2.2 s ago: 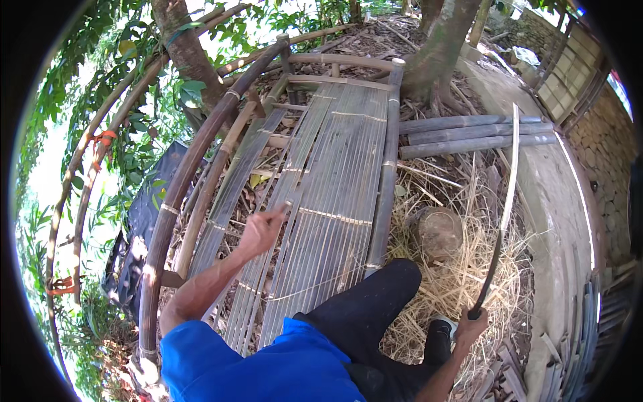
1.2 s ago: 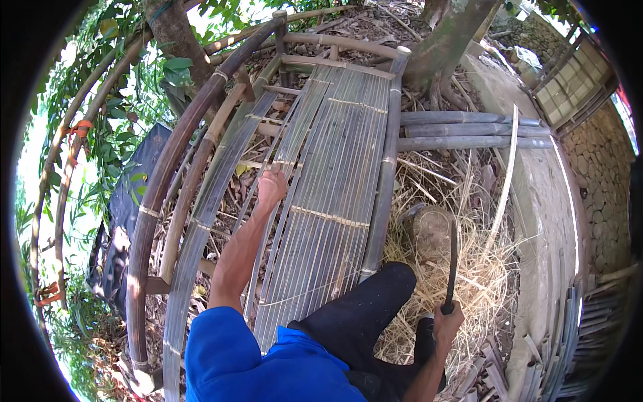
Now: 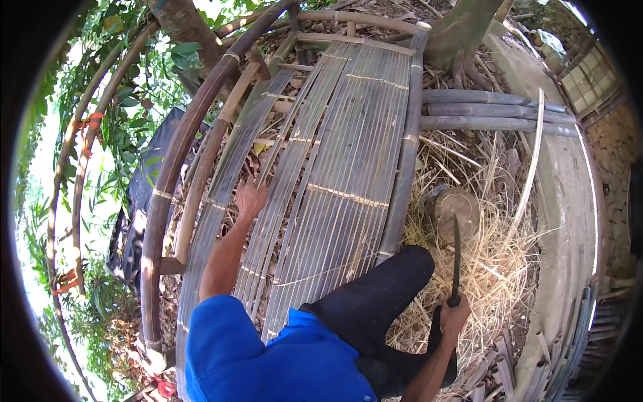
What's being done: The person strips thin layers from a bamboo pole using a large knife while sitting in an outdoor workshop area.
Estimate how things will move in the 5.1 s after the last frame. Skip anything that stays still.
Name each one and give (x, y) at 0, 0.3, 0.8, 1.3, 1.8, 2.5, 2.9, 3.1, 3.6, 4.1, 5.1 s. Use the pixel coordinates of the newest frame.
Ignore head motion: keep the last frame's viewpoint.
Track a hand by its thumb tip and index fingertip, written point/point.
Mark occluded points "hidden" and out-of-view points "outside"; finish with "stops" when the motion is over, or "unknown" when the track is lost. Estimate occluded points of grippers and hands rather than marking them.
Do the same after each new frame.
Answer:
large machete knife: (457, 261) (456, 260) (449, 263) (444, 259) (448, 268) (449, 277) (453, 271) (454, 269) (457, 274) (461, 275) (484, 217)
long thin bamboo strip: hidden hidden hidden hidden (242, 173) (244, 180) (302, 66) outside hidden hidden (507, 321)
left hand: (261, 184)/(253, 174) (250, 200)/(249, 202) (254, 199)/(252, 201) (252, 202)/(254, 205) (229, 204)/(224, 192) (232, 213)/(226, 203) (297, 83)/(291, 98) outside unknown
right hand: (446, 297)/(453, 299) (445, 299)/(453, 300) (440, 301)/(448, 302) (438, 297)/(447, 297) (439, 304)/(447, 303) (434, 312)/(445, 309) (435, 308)/(445, 309) (436, 308)/(445, 311) (435, 309)/(446, 308) (441, 313)/(450, 314) (455, 298)/(478, 294)

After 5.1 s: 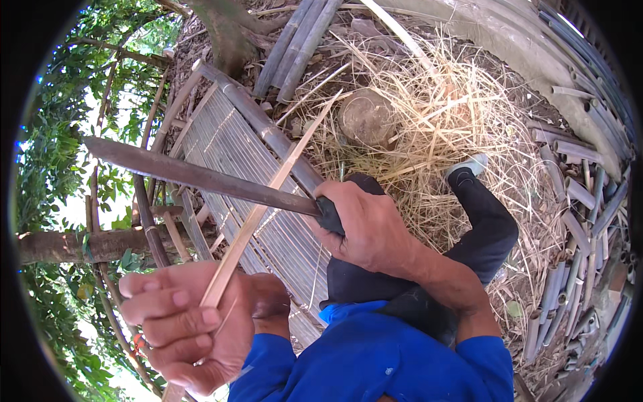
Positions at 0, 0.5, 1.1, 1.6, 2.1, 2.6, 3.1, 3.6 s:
large machete knife: (216, 182) (263, 146) (314, 120) (345, 128) (378, 196) (253, 207) (353, 175) (312, 157)
long thin bamboo strip: (246, 233) (261, 201) (264, 184) (229, 170) (206, 239) (250, 232) (266, 225) (278, 203)
left hand: (169, 381)/(203, 345) (179, 359)/(212, 333) (175, 358)/(188, 320) (112, 333)/(137, 276) unknown
right hand: (313, 219)/(327, 192) (327, 200)/(334, 187) (354, 151)/(359, 142) (365, 146)/(376, 136) (399, 229)/(409, 218) (338, 250)/(348, 225) (374, 205)/(385, 194) (366, 191)/(378, 180)

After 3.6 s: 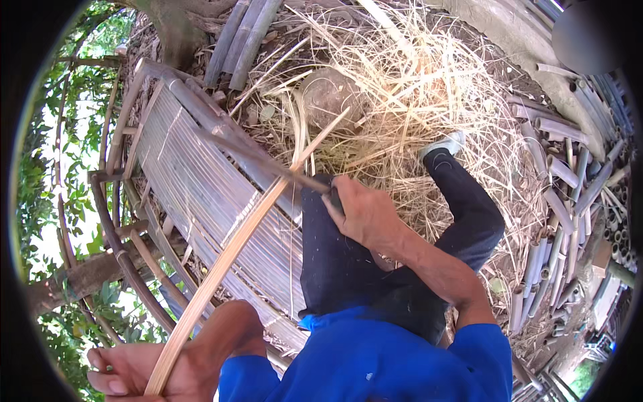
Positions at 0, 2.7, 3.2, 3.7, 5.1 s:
large machete knife: (266, 164) (359, 101) (340, 99) (372, 110) (274, 181)
long thin bamboo strip: (226, 259) hidden hidden (239, 187) (220, 234)
right hand: (334, 197)/(347, 183) (352, 126)/(360, 120) (358, 131)/(368, 128) (375, 130)/(380, 117) (324, 212)/(331, 206)

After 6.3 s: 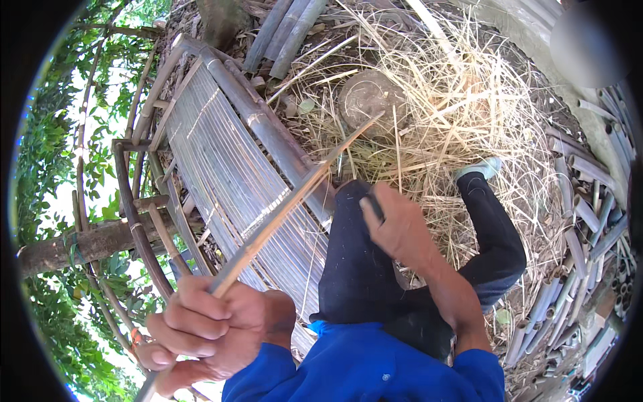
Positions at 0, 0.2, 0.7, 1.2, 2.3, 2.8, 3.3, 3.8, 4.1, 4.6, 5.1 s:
large machete knife: (337, 176) (225, 258) (250, 249) (291, 199) (319, 175) (359, 138) (421, 157) (232, 242) (296, 175) (350, 138) (382, 164)
long thin bamboo strip: (251, 246) (278, 252) (266, 266) (273, 259) (268, 240) (268, 216) (254, 211) (253, 237) (253, 248) (247, 215) (237, 223)
left hand: (156, 390)/(178, 366) outside/(199, 374) (190, 399)/(191, 367) outside/(211, 374) (173, 381)/(187, 358) (147, 366)/(162, 342) (131, 335)/(145, 318) (156, 378)/(142, 342) (160, 377)/(150, 340) (131, 336)/(138, 314) (139, 345)/(136, 313)
right hand: (369, 203)/(378, 198) (343, 274)/(352, 269) (344, 273)/(347, 262) (361, 240)/(370, 235) (365, 217)/(373, 213) (380, 170)/(385, 165) (420, 168)/(425, 162) (337, 253)/(338, 242) (350, 223)/(353, 215) (387, 169)/(388, 162) (392, 183)/(398, 177)

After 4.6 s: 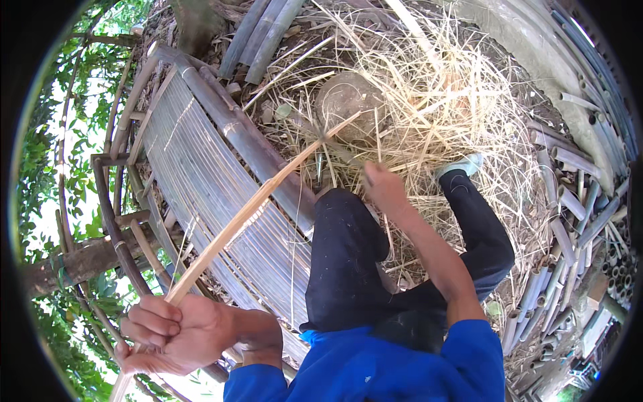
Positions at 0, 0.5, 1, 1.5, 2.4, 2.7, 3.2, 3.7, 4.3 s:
large machete knife: (327, 143) (361, 169) (268, 181) (387, 145) (458, 122) (325, 211) (443, 63) (334, 260) (470, 105)
long thin bamboo strip: (223, 239) (213, 249) (231, 248) (224, 208) (221, 127) (357, 171) (359, 216) (355, 224) (375, 249)
left hand: (127, 373)/(129, 350) (136, 381)/(128, 351) (147, 400)/(147, 372) (104, 375)/(102, 341) (237, 214)/(249, 178) (342, 251)/(349, 230) (331, 305)/(331, 289) (339, 281)/(347, 271) (328, 318)/(334, 301)
right hand: (366, 173)/(366, 165) (371, 188)/(378, 180) (333, 216)/(339, 208) (391, 162)/(397, 157) (457, 187)/(461, 188) (385, 248)/(427, 230) (495, 132)/(493, 146) (371, 278)/(403, 255) (491, 169)/(489, 174)

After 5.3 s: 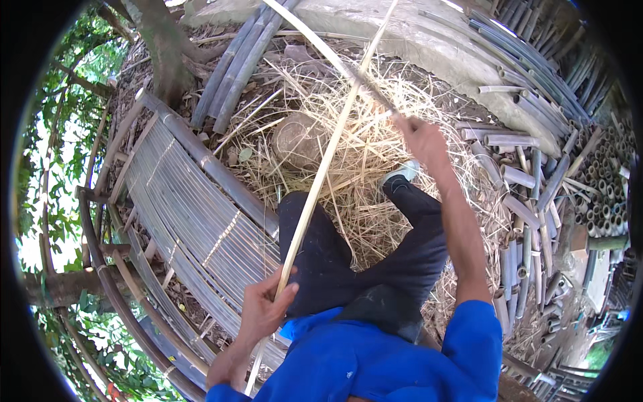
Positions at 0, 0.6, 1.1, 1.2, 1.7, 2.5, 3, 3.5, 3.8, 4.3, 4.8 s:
large machete knife: (370, 90) (297, 211) (390, 95) (422, 105) (322, 116) (326, 179) (364, 111) (399, 127) (299, 224) (328, 169) (343, 158)
long thin bamboo strip: (309, 206) (300, 206) (323, 207) (341, 214) (314, 185) (317, 185) (316, 194) (328, 206) (302, 196) (310, 210) (312, 210)
left hand: (293, 284)/(294, 272) (299, 249)/(302, 237) (291, 293)/(294, 283) (291, 312)/(294, 301) (312, 222)/(315, 216) (301, 239)/(304, 241) (270, 299)/(272, 298) (276, 294)/(281, 289) (297, 239)/(300, 231) (299, 265)/(302, 259) (286, 304)/(286, 294)
right hand: (393, 122)/(406, 136) (324, 232)/(347, 220) (401, 120)/(411, 139) (422, 110)/(422, 131) (344, 154)/(353, 168) (353, 176)/(368, 181) (389, 136)/(401, 152) (395, 135)/(391, 150) (326, 227)/(341, 222) (345, 204)/(359, 205) (360, 175)/(378, 186)

